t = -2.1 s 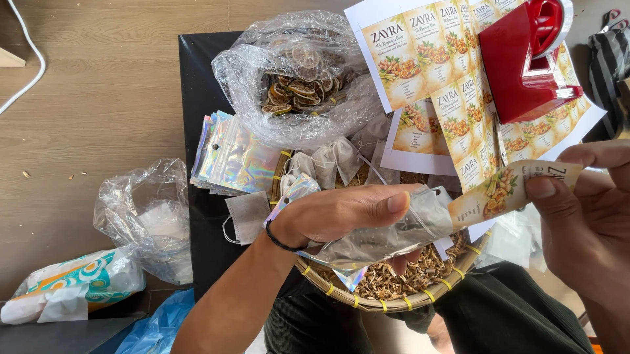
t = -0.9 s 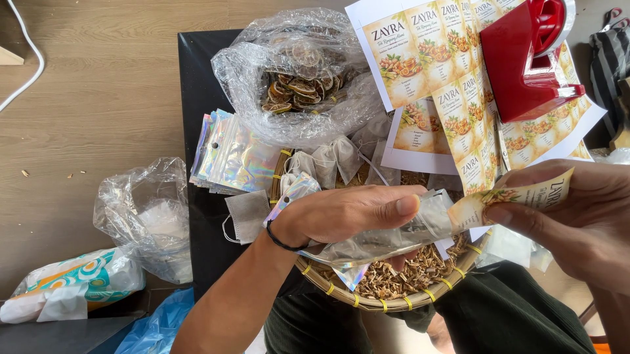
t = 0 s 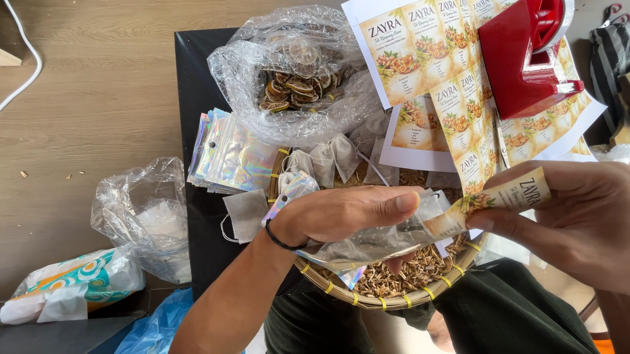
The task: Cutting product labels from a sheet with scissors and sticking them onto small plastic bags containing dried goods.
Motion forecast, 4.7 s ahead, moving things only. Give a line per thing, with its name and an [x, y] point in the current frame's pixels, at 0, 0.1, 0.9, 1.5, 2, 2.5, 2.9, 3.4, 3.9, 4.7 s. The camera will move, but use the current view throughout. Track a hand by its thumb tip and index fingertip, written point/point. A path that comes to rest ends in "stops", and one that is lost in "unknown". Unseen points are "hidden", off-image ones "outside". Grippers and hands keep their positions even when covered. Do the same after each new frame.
ZAYRA paper label: [489, 203] [487, 203] [455, 218] [447, 218] [444, 212] [432, 217] [423, 221] [416, 223] [411, 225] [409, 234]
left hand: [412, 202]/[418, 229] [413, 203]/[433, 227] [413, 201]/[432, 209] [412, 195]/[420, 226] [415, 190]/[423, 235] [415, 190]/[424, 240] [416, 189]/[448, 210] [416, 186]/[437, 214] [415, 186]/[445, 202] [420, 192]/[413, 223]
right hand: [470, 222]/[473, 202] [470, 223]/[472, 202] [463, 220]/[446, 209] [453, 222]/[450, 214] [469, 216]/[466, 197] [469, 213]/[472, 196] [468, 210]/[463, 202] [471, 208]/[468, 198] [477, 225]/[458, 212] [455, 233]/[449, 229]

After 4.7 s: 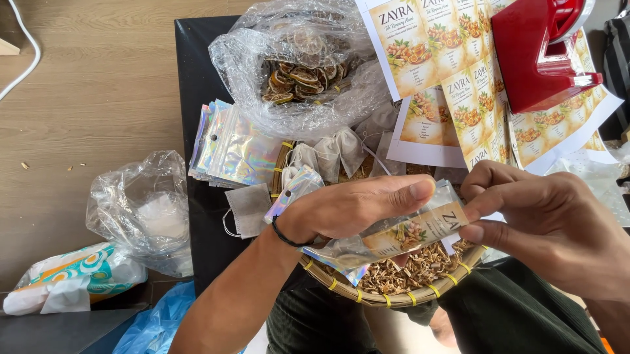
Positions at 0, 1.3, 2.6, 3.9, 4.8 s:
ZAYRA paper label: [414, 231] [407, 233] [393, 241] [392, 235] [396, 250]
left hand: [429, 189]/[419, 221] [429, 182]/[441, 226] [429, 184]/[418, 211] [420, 171]/[410, 210] [431, 196]/[443, 180]
right hand: [462, 231]/[456, 227] [460, 225]/[444, 218] [460, 231]/[429, 231] [448, 218]/[460, 189] [446, 230]/[448, 237]

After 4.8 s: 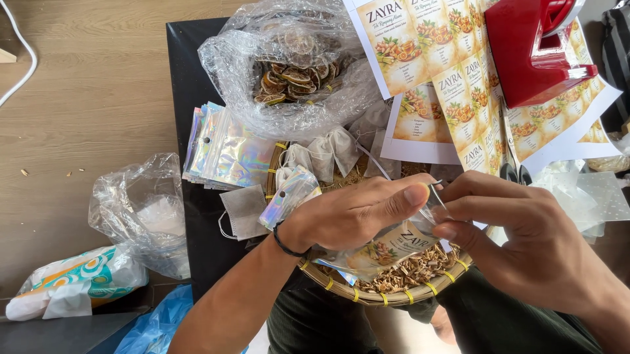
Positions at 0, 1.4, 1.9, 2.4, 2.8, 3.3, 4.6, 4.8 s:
ZAYRA paper label: [389, 249] [388, 256] [387, 257] [386, 257] [385, 257] [407, 256] [402, 238] [408, 235]
clear holographic zip pouch with tea bags: [391, 244] [391, 250] [389, 251] [389, 250] [389, 250] [407, 246] [409, 227] [416, 225]
left hand: [419, 194]/[435, 177] [419, 183]/[395, 200] [422, 184]/[398, 201] [418, 181]/[394, 199] [420, 183]/[396, 200] [424, 182]/[401, 199] [420, 183]/[410, 194] [422, 184]/[410, 196]
right hand: [438, 228]/[440, 234] [436, 235]/[417, 227] [446, 239]/[443, 226] [442, 232]/[440, 229] [445, 226]/[451, 232] [459, 213]/[464, 208] [442, 219]/[469, 199] [441, 214]/[465, 185]

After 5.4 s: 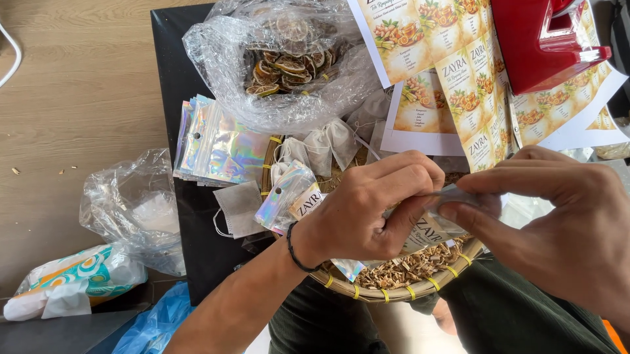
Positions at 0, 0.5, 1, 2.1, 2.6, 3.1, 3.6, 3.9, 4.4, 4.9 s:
left hand: [431, 192]/[429, 202] [439, 200]/[430, 211] [442, 204]/[443, 207] [421, 179]/[413, 187] [419, 181]/[414, 189] [427, 187]/[412, 193] [430, 194]/[393, 195] [428, 191]/[395, 197] [430, 193]/[393, 197] [432, 196]/[403, 204]
right hand: [446, 212]/[460, 187] [446, 215]/[446, 202] [448, 214]/[445, 208] [454, 222]/[462, 208] [454, 239]/[451, 223] [458, 219]/[477, 231] [453, 219]/[460, 223] [452, 222]/[461, 214] [455, 222]/[447, 223] [447, 218]/[459, 181]

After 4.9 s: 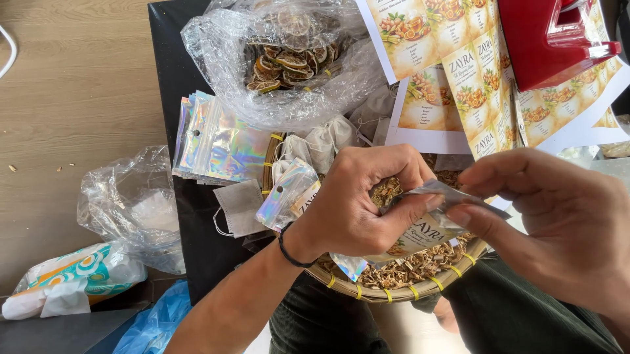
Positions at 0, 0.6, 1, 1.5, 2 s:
right hand: [453, 217]/[466, 180] [460, 206]/[456, 203] [454, 209]/[454, 205] [462, 208]/[458, 204] [458, 221]/[450, 213]

